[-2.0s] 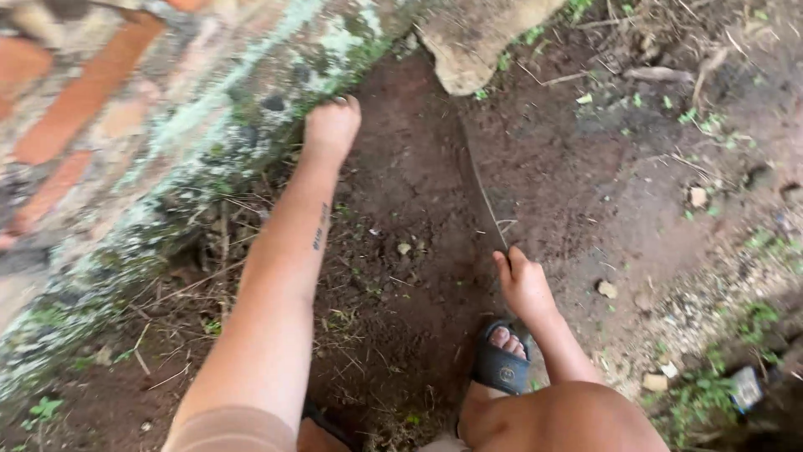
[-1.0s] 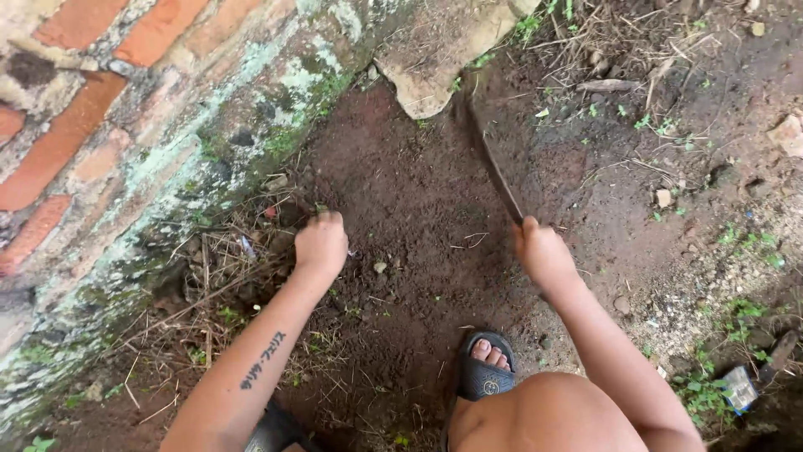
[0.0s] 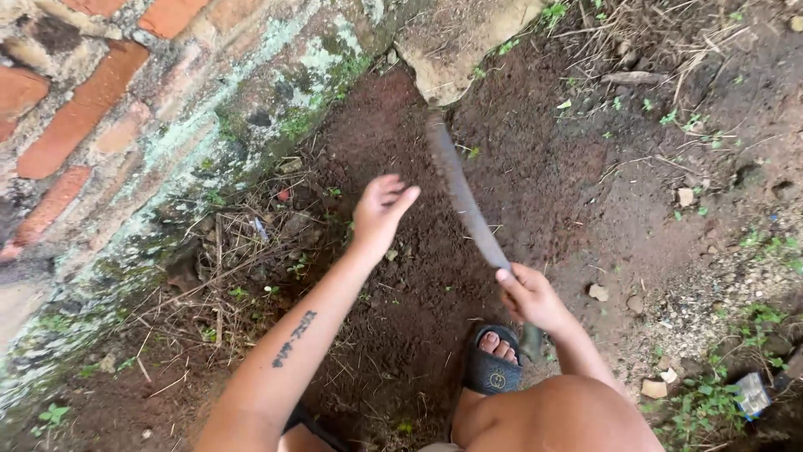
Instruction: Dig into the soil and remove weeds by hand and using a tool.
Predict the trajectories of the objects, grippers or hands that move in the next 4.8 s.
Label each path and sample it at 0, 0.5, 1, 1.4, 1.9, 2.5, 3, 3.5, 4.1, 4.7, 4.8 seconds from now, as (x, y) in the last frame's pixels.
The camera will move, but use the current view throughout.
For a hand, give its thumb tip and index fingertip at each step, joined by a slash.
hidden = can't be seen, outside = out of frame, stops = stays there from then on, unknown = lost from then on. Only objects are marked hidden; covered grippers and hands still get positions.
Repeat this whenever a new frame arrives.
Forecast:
machete: (478, 229) (451, 242) (457, 239) (492, 230) (484, 247) (622, 364) (678, 194) (654, 156) (596, 137) (592, 176) (594, 148)
short thick piece of wood: (635, 78) (635, 78) (635, 78) (635, 78) (635, 78) (635, 78) (635, 78) (635, 78) (472, 94) (467, 106) (467, 106)
clump of dry twigs and roots: (646, 35) (646, 35) (646, 35) (646, 35) (646, 35) (646, 35) (646, 35) (646, 35) (614, 24) (540, 99) (519, 125)
left hand: (418, 191)/(398, 177) (404, 139)/(394, 132) (384, 132)/(390, 138) (391, 163)/(378, 153) (368, 183)/(360, 182) (448, 200)/(448, 176) (476, 242)/(463, 196) (470, 243)/(457, 206) (480, 246)/(456, 215) (479, 274)/(454, 221) (465, 275)/(453, 218)
right hand: (502, 274)/(505, 290) (478, 288)/(494, 301) (483, 288)/(493, 300) (504, 269)/(514, 276) (503, 280)/(520, 288) (595, 395)/(585, 401) (661, 223)/(651, 239) (660, 182)/(661, 196) (603, 156)/(605, 168) (621, 193)/(643, 194) (625, 169)/(649, 178)

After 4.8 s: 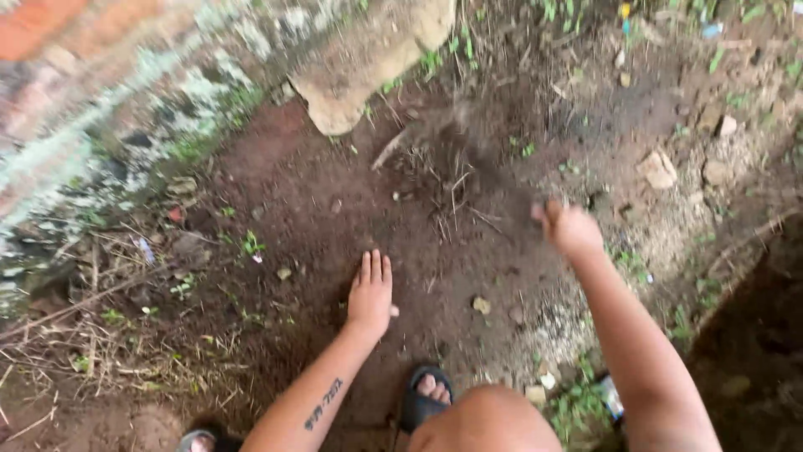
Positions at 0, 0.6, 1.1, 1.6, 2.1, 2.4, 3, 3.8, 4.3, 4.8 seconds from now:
machete: (508, 191) (469, 199) (515, 215) (466, 226) (411, 219) (488, 144) (412, 217) (429, 241) (320, 291) (450, 272)
short thick piece of wood: (390, 147) (339, 166) (251, 233) (251, 233) (291, 197) (301, 178) (301, 178) (270, 196) (196, 238) (175, 225)
clump of dry twigs and roots: (439, 173) (413, 172) (408, 187) (369, 208) (347, 200) (351, 192) (343, 201) (276, 229) (210, 253) (191, 239)
left hand: (394, 313)/(382, 256) (390, 321)/(375, 262) (372, 308)/(369, 273) (301, 277)/(293, 272) (317, 280)/(287, 247) (314, 304)/(291, 251) (317, 305)/(291, 254) (232, 267)/(214, 263) (129, 260)/(121, 264) (268, 276)/(260, 259)
right hand: (534, 212)/(554, 219) (493, 232)/(510, 240) (504, 249)/(512, 264) (465, 253)/(477, 264) (433, 253)/(450, 264) (487, 163)/(498, 178) (418, 245)/(432, 252) (424, 272)/(431, 287) (351, 317)/(363, 314) (457, 313)/(456, 309)

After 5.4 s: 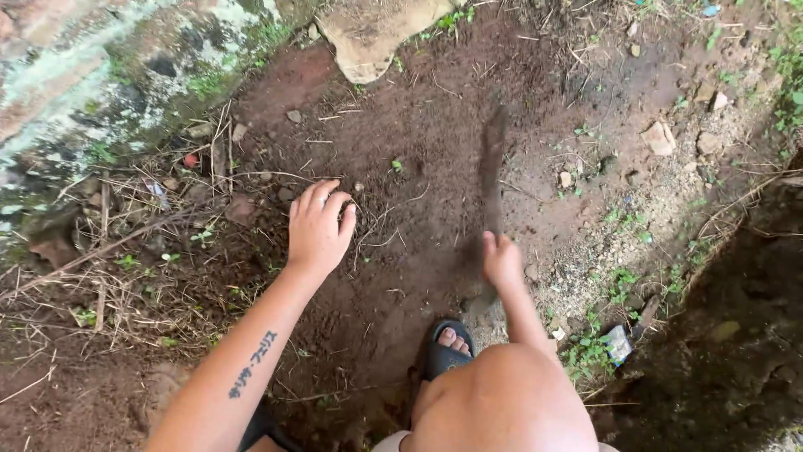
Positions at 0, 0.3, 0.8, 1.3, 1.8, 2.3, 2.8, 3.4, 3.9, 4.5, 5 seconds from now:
machete: (491, 207) (392, 207) (396, 110) (384, 217) (378, 223) (373, 230) (379, 230) (508, 201) (442, 228) (454, 174) (456, 175)
left hand: (351, 208)/(345, 199) (374, 207)/(366, 197) (351, 242)/(319, 211) (334, 164)/(314, 154) (337, 156)/(326, 154) (338, 152)/(327, 143) (308, 148)/(315, 149) (376, 223)/(375, 197) (329, 241)/(324, 230) (346, 221)/(338, 215) (395, 227)/(396, 224)
right hand: (486, 233)/(491, 248) (414, 239)/(425, 236) (406, 160)/(409, 146) (415, 261)/(418, 252) (415, 274)/(418, 266) (410, 280)/(413, 271) (412, 282)/(414, 274) (506, 242)/(511, 247) (461, 252)/(469, 255) (466, 196)/(478, 195) (474, 196)/(486, 197)

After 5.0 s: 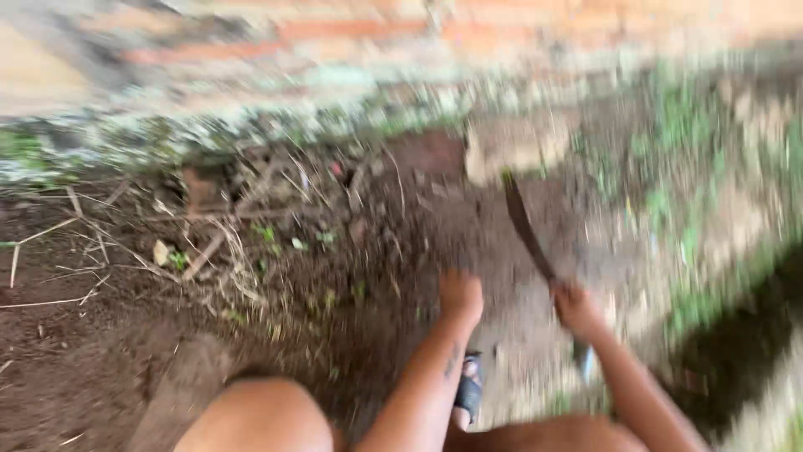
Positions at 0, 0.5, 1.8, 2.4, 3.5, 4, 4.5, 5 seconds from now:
machete: (543, 266) (490, 280) (480, 265) stops
handful of small green weeds: hidden hidden (564, 164) (563, 166) (537, 162) (535, 160) (531, 164) (526, 172)
left hand: (477, 287)/(474, 285) (473, 258)/(459, 254) (471, 263)/(441, 219) stops
right hand: (553, 287)/(556, 292) (494, 306)/(497, 315) (540, 168)/(542, 166) (551, 170)/(552, 168) (518, 171)/(521, 170) (517, 167)/(520, 164) (514, 169)/(518, 167) (510, 177)/(511, 172)

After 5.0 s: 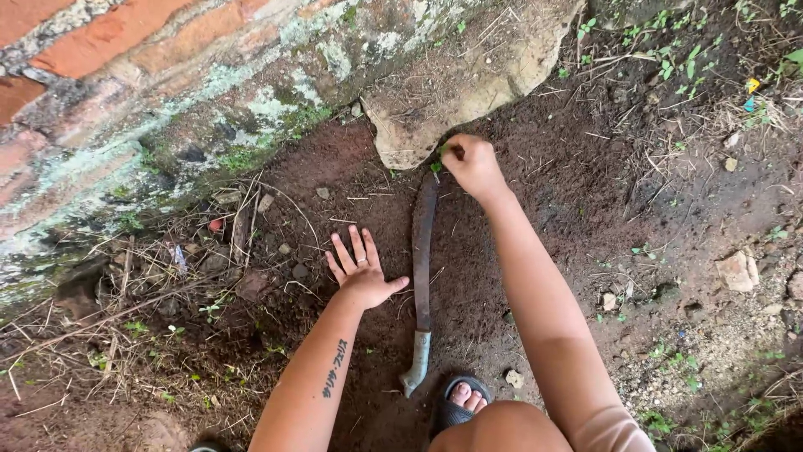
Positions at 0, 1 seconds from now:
handful of small green weeds: (445, 149) (512, 117)
right hand: (446, 153)/(448, 144) (505, 118)/(509, 116)

